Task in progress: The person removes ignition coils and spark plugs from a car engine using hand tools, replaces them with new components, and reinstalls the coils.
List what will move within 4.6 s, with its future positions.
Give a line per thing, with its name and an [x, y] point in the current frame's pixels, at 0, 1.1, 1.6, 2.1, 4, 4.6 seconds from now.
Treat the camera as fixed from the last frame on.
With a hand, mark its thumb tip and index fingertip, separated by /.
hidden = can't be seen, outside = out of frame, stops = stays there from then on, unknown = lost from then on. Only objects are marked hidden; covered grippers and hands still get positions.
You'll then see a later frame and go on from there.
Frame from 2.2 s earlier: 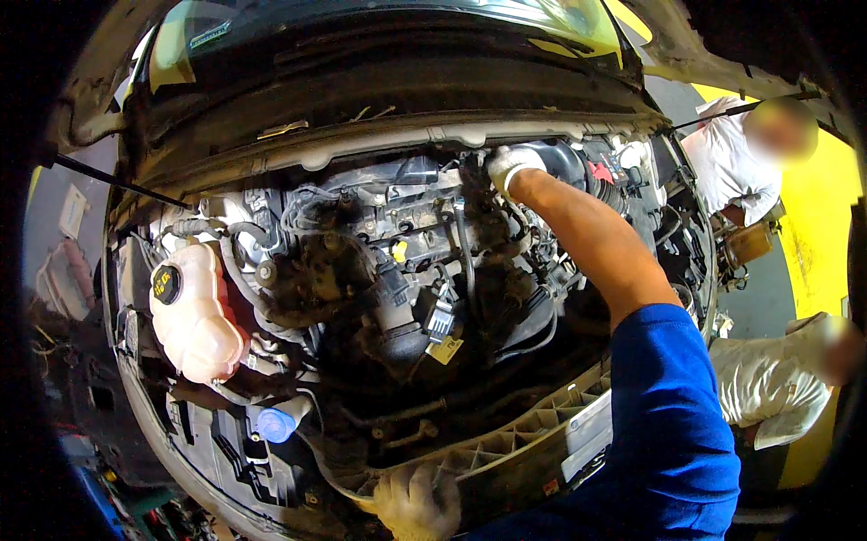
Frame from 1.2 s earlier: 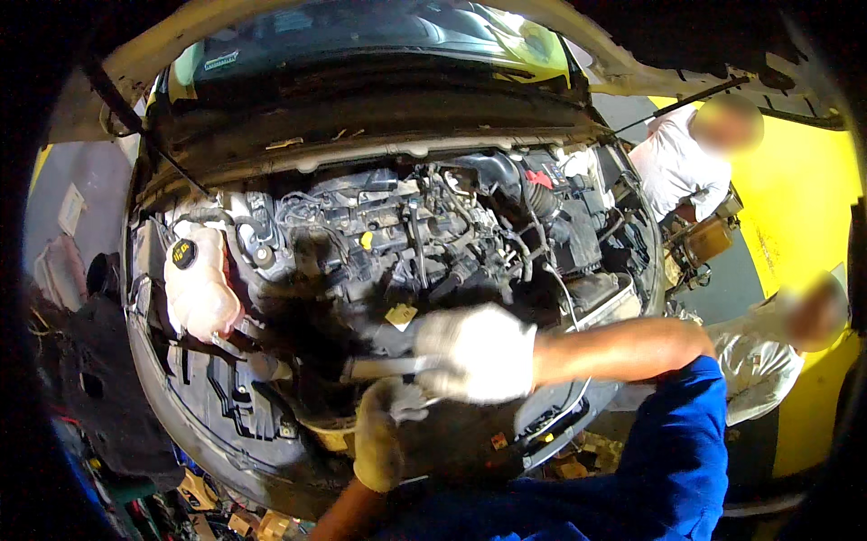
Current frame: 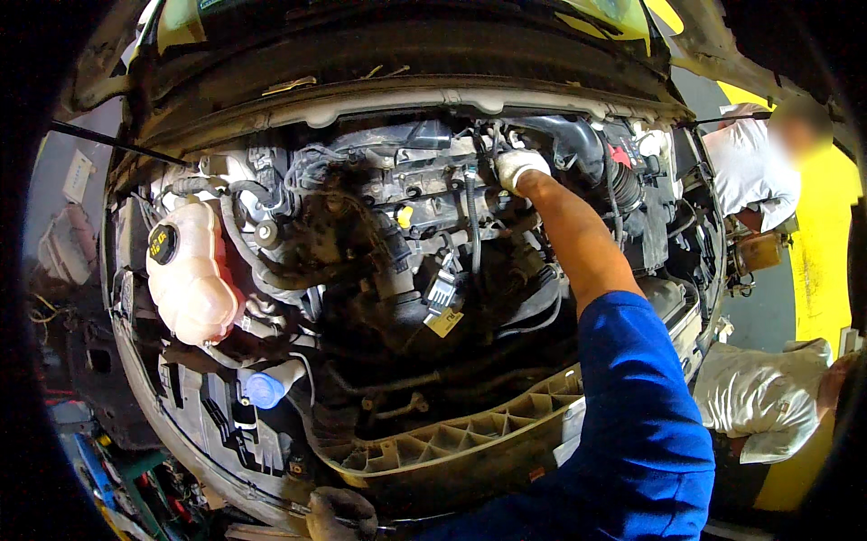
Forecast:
metal ratchet wrench: [341, 521] [340, 522] [327, 512] [292, 493] hidden hidden
spark plug socket with extension: [496, 143] [490, 148] [498, 136] [538, 54] hidden hidden
left hand: [313, 492]/[347, 497] [304, 491]/[342, 495] [302, 487]/[337, 490] [316, 512]/[297, 491] [155, 407]/[161, 370] [258, 514]/[299, 506]
right hand: [508, 175]/[506, 171] [504, 176]/[502, 174] [514, 159]/[501, 141] [579, 53]/[570, 52] [787, 353]/[766, 369] [603, 459]/[575, 477]

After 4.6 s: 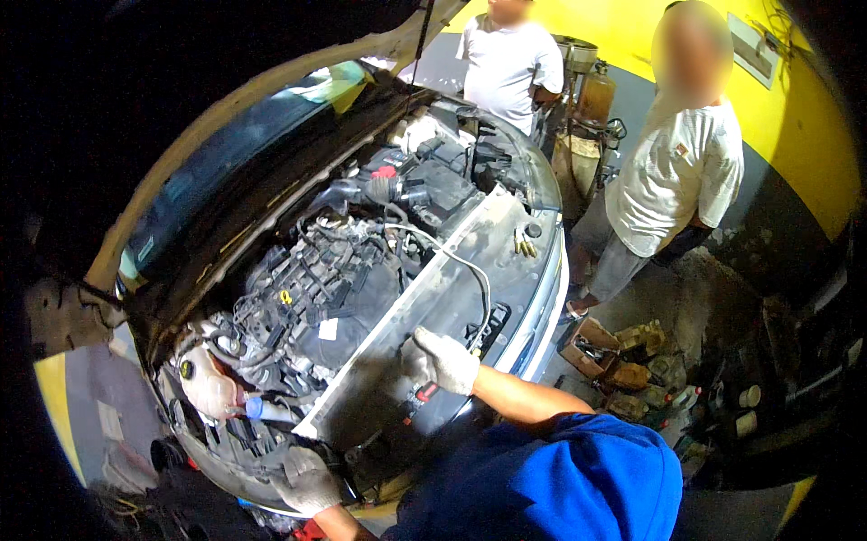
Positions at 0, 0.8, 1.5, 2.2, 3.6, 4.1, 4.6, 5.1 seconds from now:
flexible pickup tool with red and black handle: [484, 281] [474, 265] [421, 272] [392, 276] [412, 218] [385, 336] [484, 303] [497, 304]
used spark plug: hidden hidden hidden hidden [285, 220] [256, 373] [296, 389] [337, 403]
left hand: [268, 476]/[281, 451] [441, 405]/[429, 384] [431, 343]/[431, 332] [395, 325]/[387, 308] [445, 365]/[429, 339] [263, 369]/[243, 350] [320, 449]/[316, 424] [356, 423]/[353, 399]
right hand: [420, 327]/[416, 350] [466, 257]/[477, 246] [350, 215]/[352, 219] [326, 225]/[326, 226] [333, 187]/[325, 178] [310, 346]/[289, 315] [471, 237]/[477, 255] [485, 268]/[482, 273]

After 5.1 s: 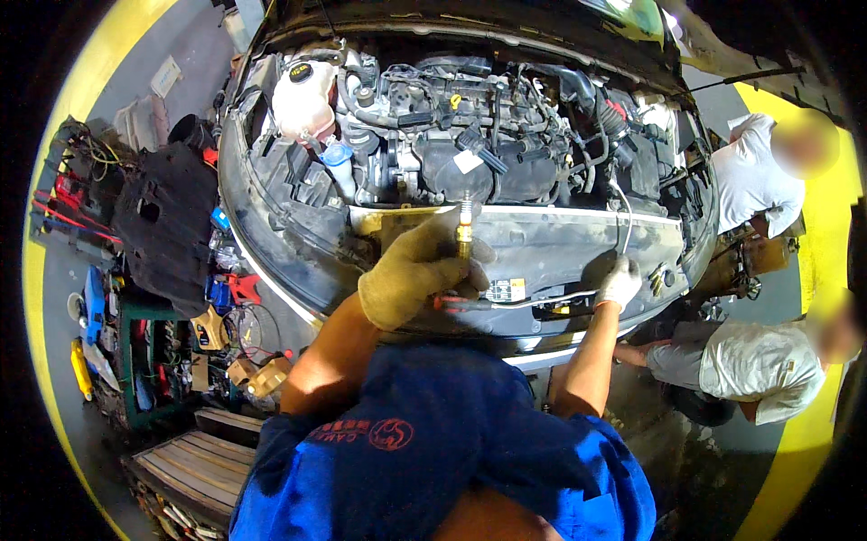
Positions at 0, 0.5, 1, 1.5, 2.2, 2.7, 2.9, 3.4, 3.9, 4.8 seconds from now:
flexible pickup tool with red and black handle: [600, 289] [601, 296] [626, 294] stops
used spark plug: [465, 233] [488, 237] [524, 279] [530, 262] [541, 264] [625, 291] [655, 285] hidden hidden hidden
used spark plug: hidden hidden hidden hidden hidden hidden hidden [637, 284] [707, 306] [672, 281]
left hand: [465, 269]/[482, 243] [479, 282]/[494, 267] [492, 287]/[517, 267] [530, 283]/[528, 278] [545, 286]/[531, 275] [420, 270]/[418, 271] [363, 272]/[368, 278] [507, 305]/[514, 276] [701, 332]/[692, 326] [638, 274]/[631, 272]
right hand: [625, 257]/[618, 257] [612, 269]/[616, 273] [549, 286]/[546, 257] [528, 311]/[518, 297] [530, 311]/[517, 302] [614, 296]/[616, 299] [642, 293]/[642, 300] [626, 301]/[629, 292] [681, 352]/[674, 338] [660, 308]/[650, 301]

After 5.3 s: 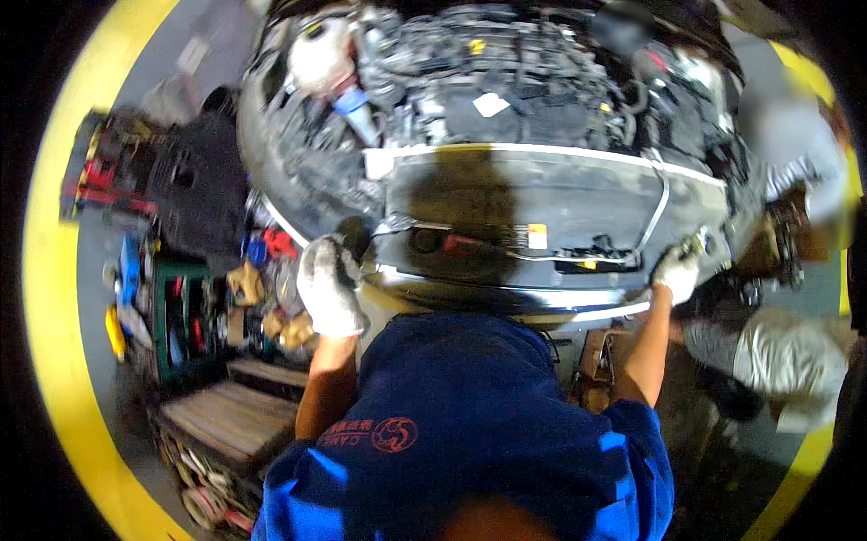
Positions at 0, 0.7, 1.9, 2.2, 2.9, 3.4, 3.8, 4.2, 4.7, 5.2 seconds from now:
small white spark plug box: hidden hidden hidden hidden [195, 431] [283, 311] [383, 278] [428, 258] [426, 236] [417, 210]
small white spark plug box: hidden hidden hidden hidden [196, 449] [248, 346] [352, 315] [422, 284] [406, 262] [401, 237]
left hand: [334, 250]/[337, 243] [336, 269]/[349, 271] [239, 459]/[239, 466] [232, 489]/[234, 504] [207, 448]/[188, 451] [251, 345]/[230, 316] [342, 307]/[327, 279] [396, 280]/[386, 256] [375, 240]/[388, 225] [371, 225]/[382, 199]
right hand: [677, 245]/[688, 251] [673, 238]/[694, 245] [373, 330]/[371, 320] [316, 345]/[313, 336] [256, 380]/[251, 368] [265, 311]/[268, 314] [377, 272]/[373, 258] [439, 224]/[429, 230] [431, 198]/[422, 207] [432, 175]/[417, 185]

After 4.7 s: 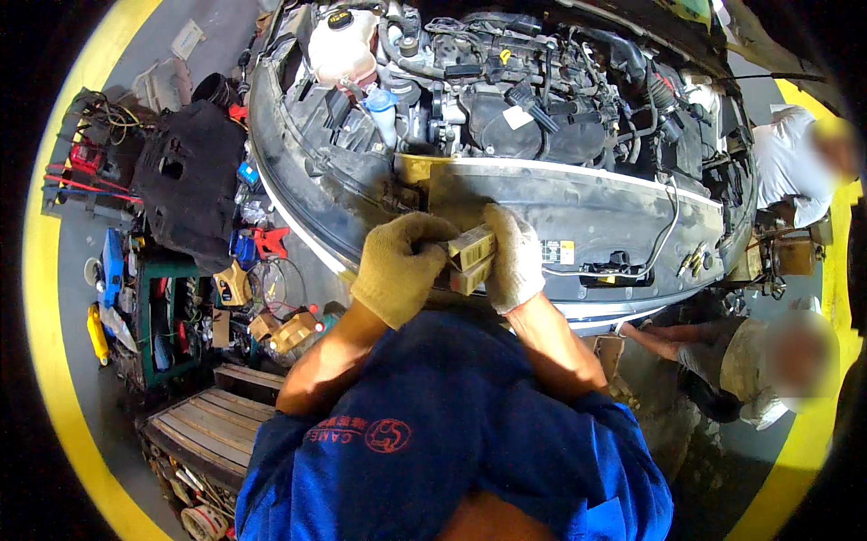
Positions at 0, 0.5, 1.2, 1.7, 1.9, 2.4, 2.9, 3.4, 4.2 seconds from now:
small white spark plug box: [471, 245] [461, 218] [478, 253] [497, 250] [512, 244] [524, 232] [536, 221] stops
small white spark plug box: [473, 275] [474, 248] [474, 276] [493, 277] [496, 268] [513, 257] [562, 231] [526, 232] [538, 235]
new silver spark plug: hidden hidden hidden hidden hidden hidden [490, 256] [478, 243] [499, 255]
left hand: [437, 248]/[449, 233] [438, 233]/[447, 206] [459, 279]/[451, 231] [470, 268]/[467, 230] [474, 271]/[481, 245] [490, 229]/[511, 237] [492, 266]/[498, 249] [461, 238]/[469, 235] [481, 251]/[485, 243]
right hand: [496, 211]/[482, 218] [498, 187]/[478, 194] [519, 235]/[508, 238] [536, 232]/[518, 227] [543, 225]/[523, 222] [517, 249]/[532, 243] [618, 192]/[608, 192] [552, 225]/[574, 219] [518, 253]/[508, 253]

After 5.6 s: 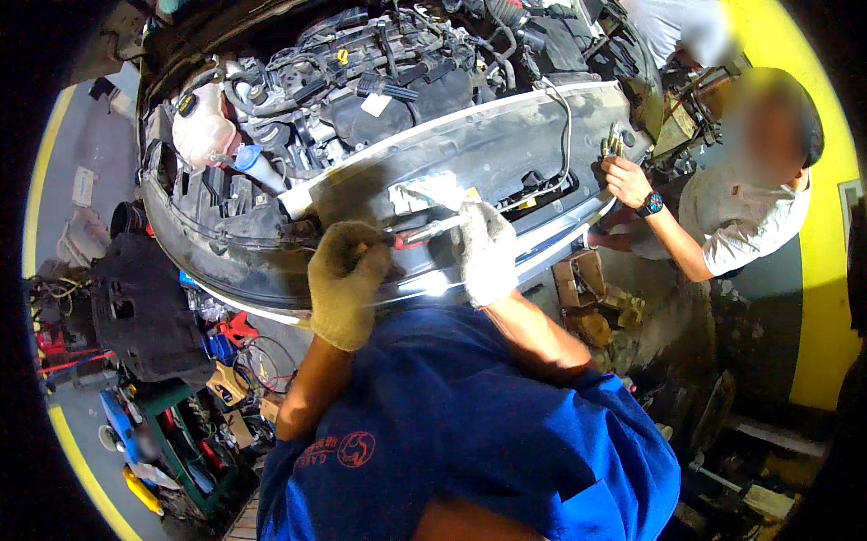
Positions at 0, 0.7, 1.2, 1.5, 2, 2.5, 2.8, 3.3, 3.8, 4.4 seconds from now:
used spark plug: hidden hidden hidden hidden [607, 151] [607, 151] [605, 148] [602, 127] [576, 116] [585, 126]
new silver spark plug: [436, 229] [457, 234] [458, 204] [467, 198] [490, 214] [507, 190] [506, 172] [524, 146] [562, 116] [576, 124]
small cardboard protective sleeve: hidden [410, 231] [414, 233] [423, 227] [475, 204] [489, 177] [488, 161] [507, 136] [540, 104] [552, 111]
left hand: [387, 249]/[382, 237] [442, 225]/[445, 218] [462, 235]/[448, 229] [469, 220]/[460, 221] [494, 220]/[495, 210] [510, 185]/[509, 192] [511, 173]/[510, 179] [527, 152]/[524, 154] [572, 136]/[567, 120] [584, 146]/[579, 138]
right hand: [469, 205]/[457, 228] [458, 247]/[460, 256] [470, 251]/[457, 258] [484, 248]/[462, 260] [501, 260]/[493, 264] [632, 160]/[638, 161] [605, 160]/[615, 164] [599, 144]/[598, 143] [575, 141]/[564, 129] [576, 155]/[572, 143]

